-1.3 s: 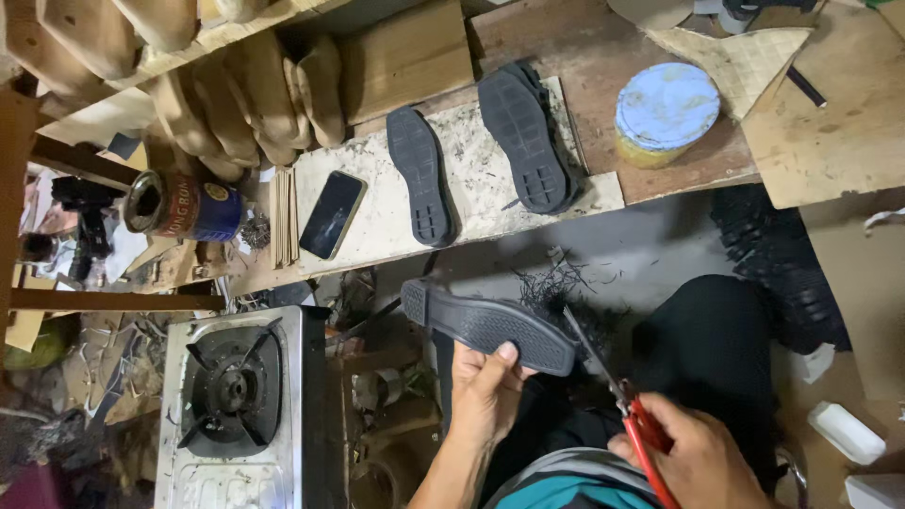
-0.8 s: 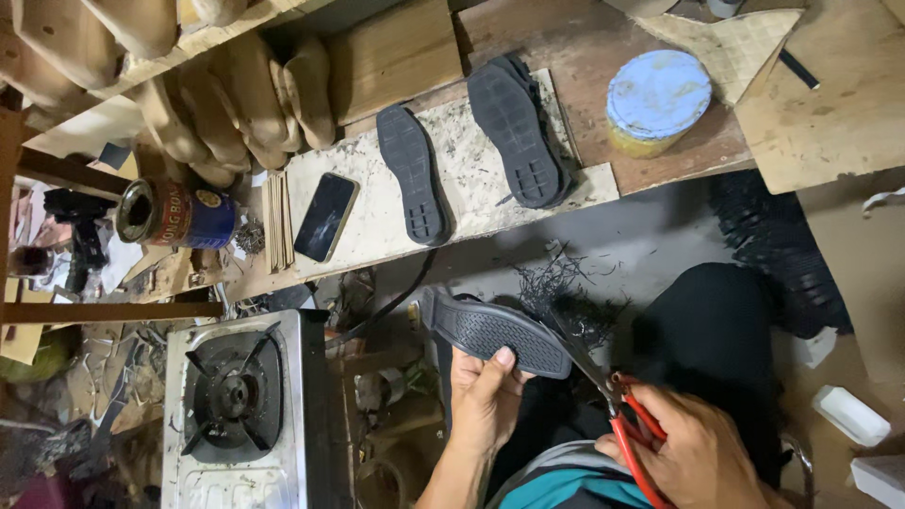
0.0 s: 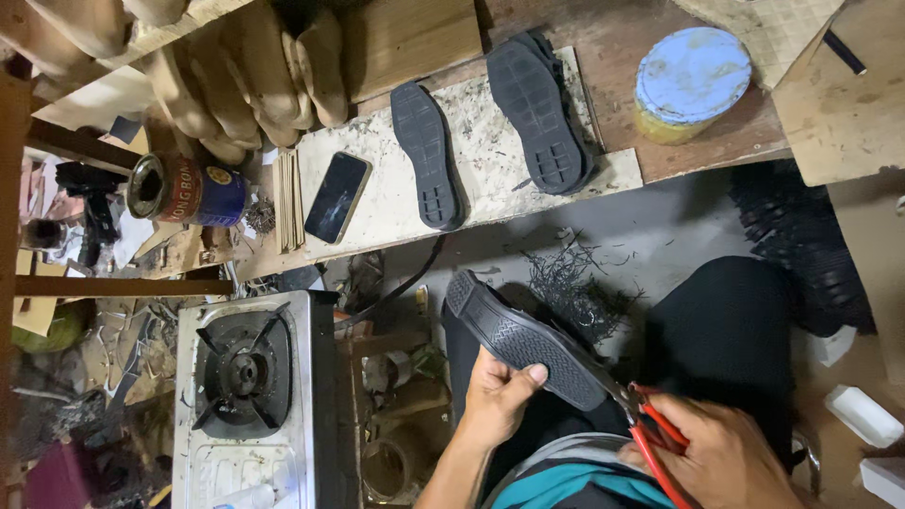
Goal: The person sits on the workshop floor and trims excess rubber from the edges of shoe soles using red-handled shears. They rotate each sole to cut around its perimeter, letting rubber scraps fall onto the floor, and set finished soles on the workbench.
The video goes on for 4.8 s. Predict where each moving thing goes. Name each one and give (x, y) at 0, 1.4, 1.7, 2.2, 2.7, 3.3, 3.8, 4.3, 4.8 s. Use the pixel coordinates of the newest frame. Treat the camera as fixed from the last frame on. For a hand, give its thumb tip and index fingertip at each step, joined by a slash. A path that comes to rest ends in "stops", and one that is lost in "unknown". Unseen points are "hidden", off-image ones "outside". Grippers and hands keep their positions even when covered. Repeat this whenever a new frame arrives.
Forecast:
red-handled shears: (632, 407) (625, 428) (618, 416) (618, 413) (621, 419) (617, 423) (614, 414) (620, 420) (595, 395)
black rubber shoe sole: (519, 339) (516, 357) (523, 357) (521, 350) (515, 355) (538, 370) (554, 379) (554, 364) (531, 355)
left hand: (543, 372)/(528, 327) (533, 384)/(520, 335) (541, 387)/(528, 339) (522, 359)/(516, 330) (520, 362)/(510, 335) (539, 375)/(532, 343) (556, 382)/(550, 351) (537, 349)/(537, 322) (505, 339)/(511, 316)
right hand: (625, 452)/(636, 399) (626, 465)/(621, 420) (613, 453)/(619, 405) (610, 458)/(621, 405) (614, 458)/(621, 422) (612, 454)/(625, 439) (602, 448)/(605, 419) (604, 451)/(614, 437) (585, 437)/(599, 406)

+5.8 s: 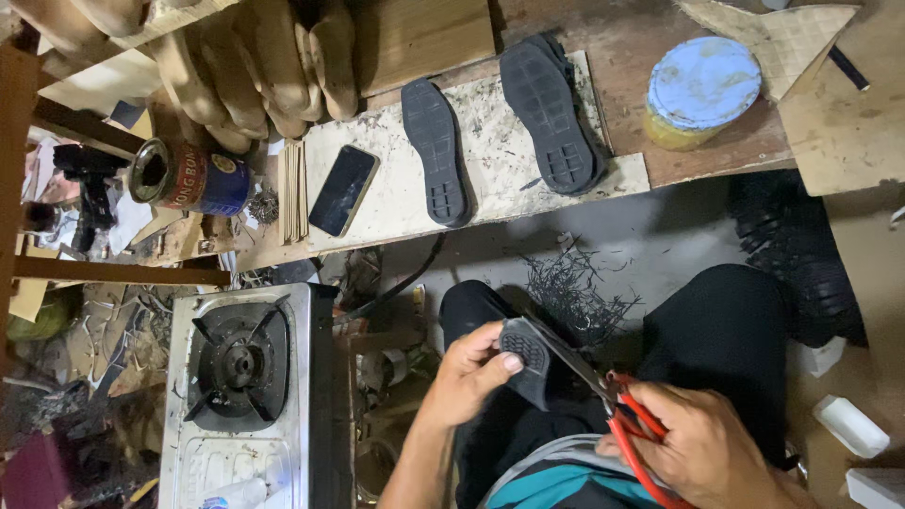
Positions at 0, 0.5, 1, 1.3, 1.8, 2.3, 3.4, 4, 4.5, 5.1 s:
red-handled shears: (609, 394) (618, 400) (648, 423) (664, 433) (664, 442) (671, 394) (655, 377) (660, 381) (664, 378) (673, 390)
black rubber shoe sole: (526, 362) (548, 383) (546, 386) (547, 394) (543, 407) (420, 251) (439, 132) (446, 144) stops
black rubber shoe sole: (546, 116) (546, 116) (546, 116) (546, 116) (546, 116) (546, 116) (546, 116) (546, 116) (557, 169) (541, 290)
left hand: (517, 362)/(528, 337) (541, 386)/(554, 368) (541, 397)/(554, 364) (537, 403)/(548, 370) (533, 417)/(541, 387) (421, 255)/(404, 233) (469, 194)/(461, 164) (613, 150)/(565, 121) (539, 260)/(540, 213) (548, 305)/(526, 276)
right hand: (606, 443)/(622, 402) (611, 458)/(624, 383) (655, 476)/(656, 448) (685, 496)/(670, 466) (694, 498)/(694, 457) (671, 431)/(691, 416) (644, 401)/(672, 415) (652, 402)/(677, 413) (655, 404)/(674, 403) (663, 424)/(665, 386)

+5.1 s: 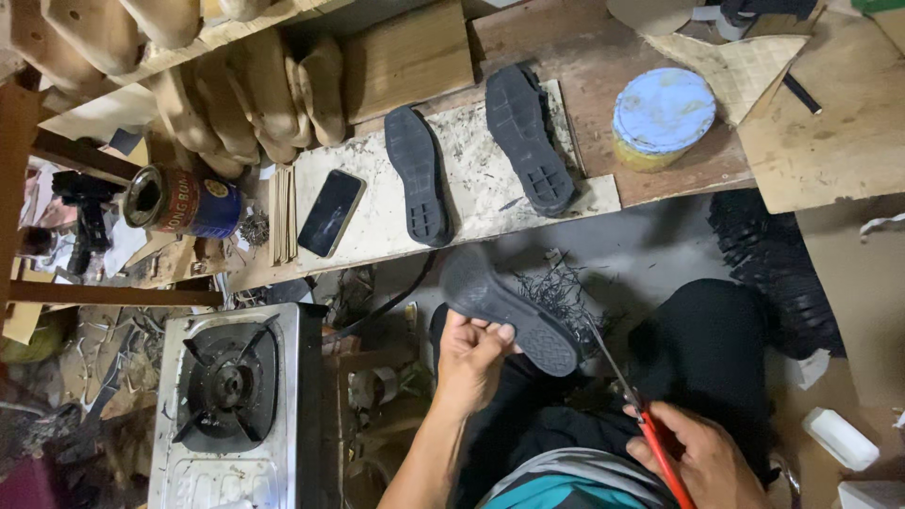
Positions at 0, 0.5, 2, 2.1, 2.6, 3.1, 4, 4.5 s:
red-handled shears: (638, 407) (606, 411) (624, 443) (621, 443) (619, 445) (616, 444) (624, 406) (595, 407)
black rubber shoe sole: (506, 311) (484, 322) (509, 345) (513, 350) (518, 352) (508, 342) (522, 349) (534, 367)
left hand: (511, 326)/(490, 298) (495, 343)/(476, 311) (512, 386)/(506, 340) (502, 376)/(504, 342) (522, 368)/(517, 338) (512, 360)/(505, 321) (520, 354)/(518, 328) (540, 389)/(540, 373)
right hand: (629, 441)/(631, 404) (590, 449)/(613, 408) (622, 488)/(623, 454) (625, 489)/(623, 452) (612, 476)/(615, 441) (616, 484)/(604, 444) (634, 438)/(623, 427) (580, 447)/(599, 404)

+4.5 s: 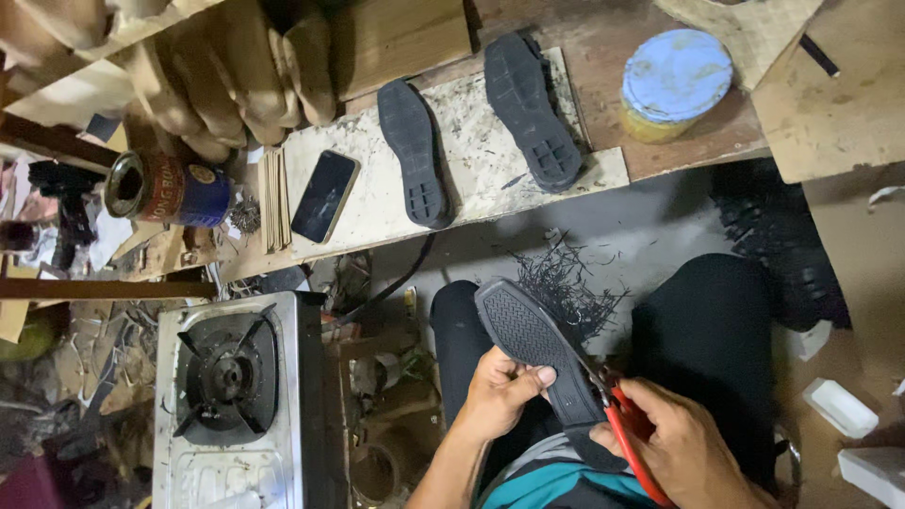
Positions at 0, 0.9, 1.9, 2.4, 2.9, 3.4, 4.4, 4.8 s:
red-handled shears: (605, 392) (615, 397) (633, 398) (631, 407) (638, 422) (647, 412) (670, 405) (645, 405)
black rubber shoe sole: (543, 353) (547, 356) (531, 352) (541, 375) (536, 389) (532, 399) (570, 369) (516, 333)
left hand: (549, 375)/(549, 359) (538, 364)/(535, 321) (518, 353)/(525, 330) (528, 375)/(536, 356) (525, 387)/(536, 370) (523, 397)/(532, 382) (584, 401)/(585, 360) (531, 356)/(512, 314)
right hand: (591, 432)/(609, 388) (605, 437)/(618, 386) (625, 444)/(636, 406) (625, 456)/(635, 396) (644, 476)/(641, 414) (643, 469)/(653, 427) (646, 445)/(658, 434) (629, 449)/(646, 399)

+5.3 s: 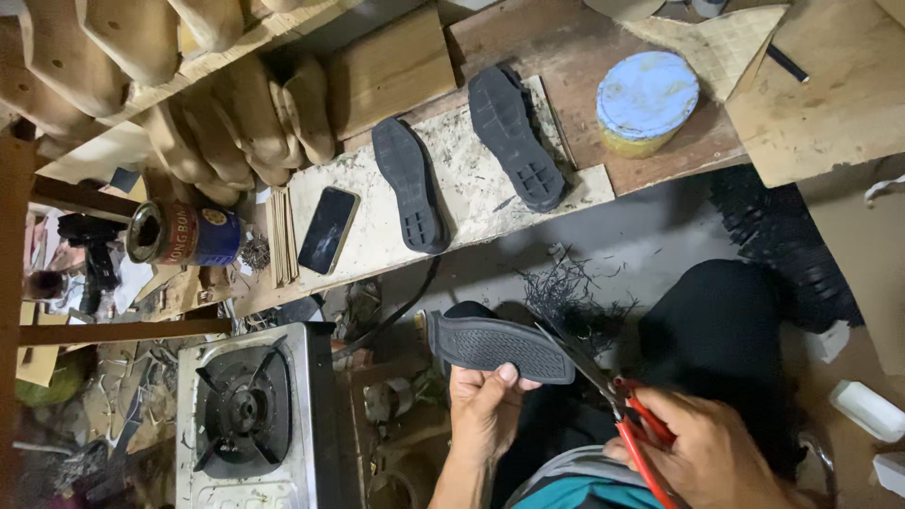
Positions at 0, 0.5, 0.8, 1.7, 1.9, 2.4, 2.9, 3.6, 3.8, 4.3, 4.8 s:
red-handled shears: (618, 402) (636, 425) (630, 417) (614, 424) (609, 416) (608, 415) (618, 424) (610, 426) (602, 418) (607, 429) (601, 413)
black rubber shoe sole: (495, 348) (500, 355) (512, 359) (495, 349) (499, 353) (500, 352) (494, 350) (512, 363) (522, 371) (527, 376) (550, 384)
left hand: (509, 369)/(499, 340) (514, 377)/(507, 348) (530, 387)/(524, 357) (509, 365)/(496, 327) (517, 367)/(498, 326) (518, 368)/(499, 326) (492, 357)/(493, 334) (511, 365)/(502, 335) (522, 376)/(515, 345) (527, 379)/(518, 350) (553, 392)/(548, 359)
right hand: (610, 448)/(623, 402) (647, 486)/(653, 445) (631, 470)/(635, 420) (611, 467)/(619, 428) (604, 465)/(609, 410) (602, 463)/(615, 427) (627, 475)/(635, 455) (606, 467)/(610, 430) (601, 464)/(604, 423) (603, 466)/(605, 440) (588, 443)/(594, 411)

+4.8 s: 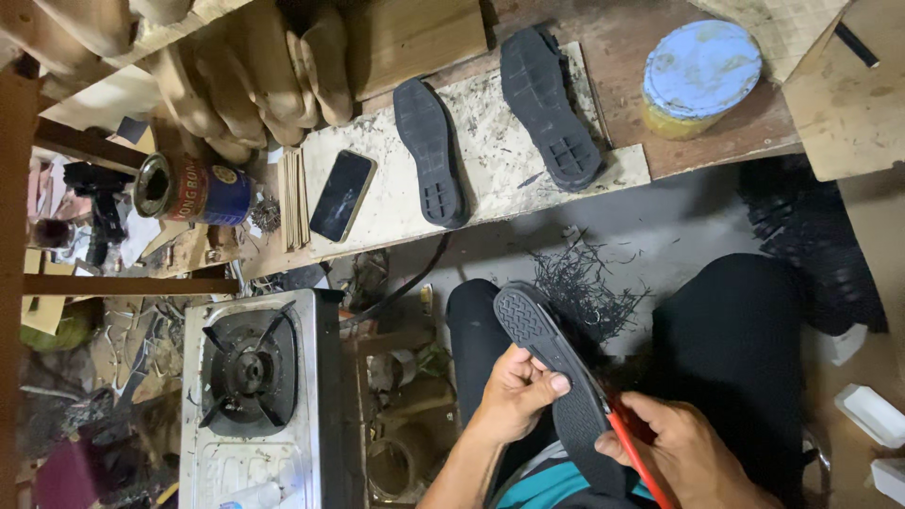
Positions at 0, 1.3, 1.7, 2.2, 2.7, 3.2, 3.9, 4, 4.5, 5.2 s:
red-handled shears: (609, 409) (612, 395) (636, 413) (640, 416) (665, 442) (679, 450) (672, 406) (668, 405) (670, 395) (669, 394)
black rubber shoe sole: (561, 376) (568, 379) (541, 382) (563, 398) (561, 407) (579, 420) (375, 142) (408, 139) (414, 135) (412, 143)
left hand: (564, 385)/(561, 351) (550, 368)/(553, 349) (532, 383)/(543, 355) (554, 402)/(566, 375) (547, 414)/(562, 383) (562, 430)/(579, 395) (375, 219)/(357, 203) (411, 205)/(402, 182) (448, 202)/(418, 161) (594, 156)/(551, 110)
right hand: (594, 437)/(602, 405) (592, 440)/(621, 386) (633, 466)/(643, 403) (642, 476)/(646, 402) outside/(676, 440) outside/(692, 450) (672, 441)/(686, 402) (670, 441)/(684, 393) (660, 426)/(677, 398) (651, 423)/(667, 419)

